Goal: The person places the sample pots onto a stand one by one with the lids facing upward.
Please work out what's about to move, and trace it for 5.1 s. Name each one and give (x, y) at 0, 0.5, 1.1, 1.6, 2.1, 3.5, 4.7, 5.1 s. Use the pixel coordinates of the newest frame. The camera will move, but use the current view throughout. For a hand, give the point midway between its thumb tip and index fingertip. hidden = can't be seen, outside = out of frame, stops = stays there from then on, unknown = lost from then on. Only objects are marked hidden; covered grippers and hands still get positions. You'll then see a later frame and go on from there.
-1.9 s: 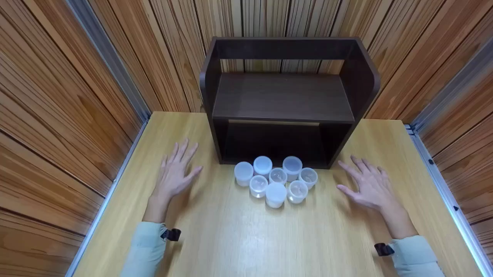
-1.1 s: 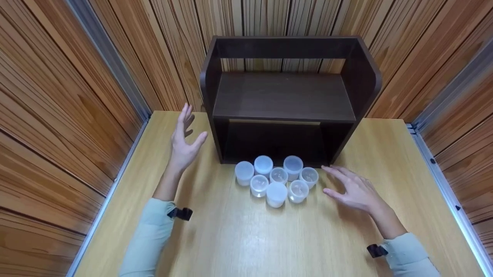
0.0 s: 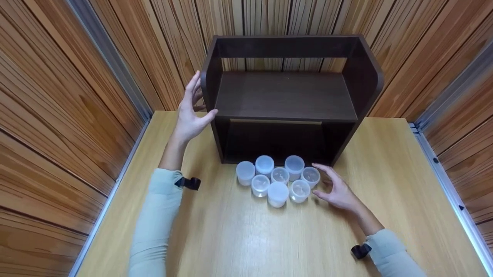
clear plastic sample pot: (310, 178) (310, 178) (310, 178) (315, 175) (319, 163) (298, 116) (259, 76) (253, 62)
right hand: (316, 180) (314, 179) (314, 182) (320, 178) (323, 168) (302, 118) (262, 76) (255, 61)

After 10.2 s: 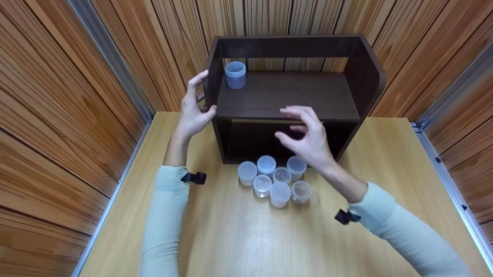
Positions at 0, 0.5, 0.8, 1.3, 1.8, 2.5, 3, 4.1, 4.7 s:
clear plastic sample pot: (300, 192) (300, 192) (300, 192) (300, 192) (300, 192) (300, 192) (301, 191) (302, 189) (308, 176)
right hand: (282, 123) (290, 169) (299, 178) (312, 182) (311, 186) (305, 192) (303, 194) (305, 194) (312, 180)

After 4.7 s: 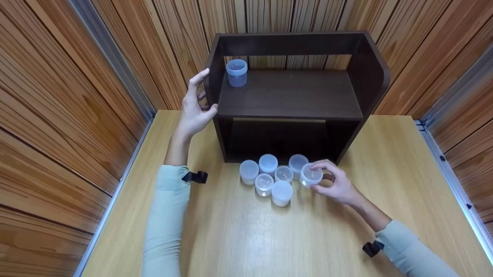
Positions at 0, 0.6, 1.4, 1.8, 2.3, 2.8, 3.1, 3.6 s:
clear plastic sample pot: (310, 175) (320, 155) (320, 131) (314, 112) (298, 99) (281, 88) (273, 85) (262, 74)
right hand: (314, 179) (324, 158) (325, 133) (319, 115) (302, 102) (284, 90) (275, 85) (264, 75)

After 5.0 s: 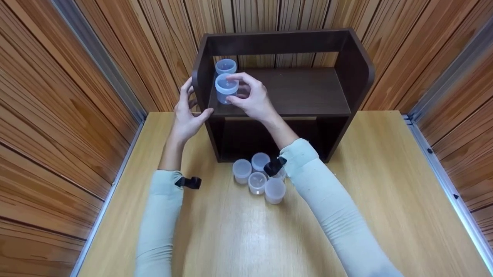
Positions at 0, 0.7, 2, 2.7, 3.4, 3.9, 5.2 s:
right hand: (230, 88) (229, 92) (240, 93) (251, 104) (274, 128) (288, 146) (302, 174)

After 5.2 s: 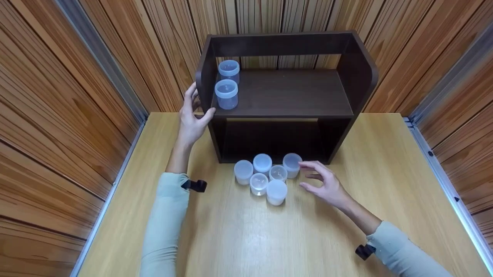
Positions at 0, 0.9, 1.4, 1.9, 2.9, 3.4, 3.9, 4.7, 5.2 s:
clear plastic sample pot: (278, 174) (278, 174) (278, 174) (275, 175) (271, 183) (272, 187) (273, 187) (275, 184) (282, 176)
frosted plastic sample pot: (277, 192) (277, 192) (277, 192) (275, 194) (260, 204) stops
right hand: (303, 175) (295, 182) (289, 180) (287, 184) (273, 189) (274, 191) (275, 192) (278, 189) (285, 180)

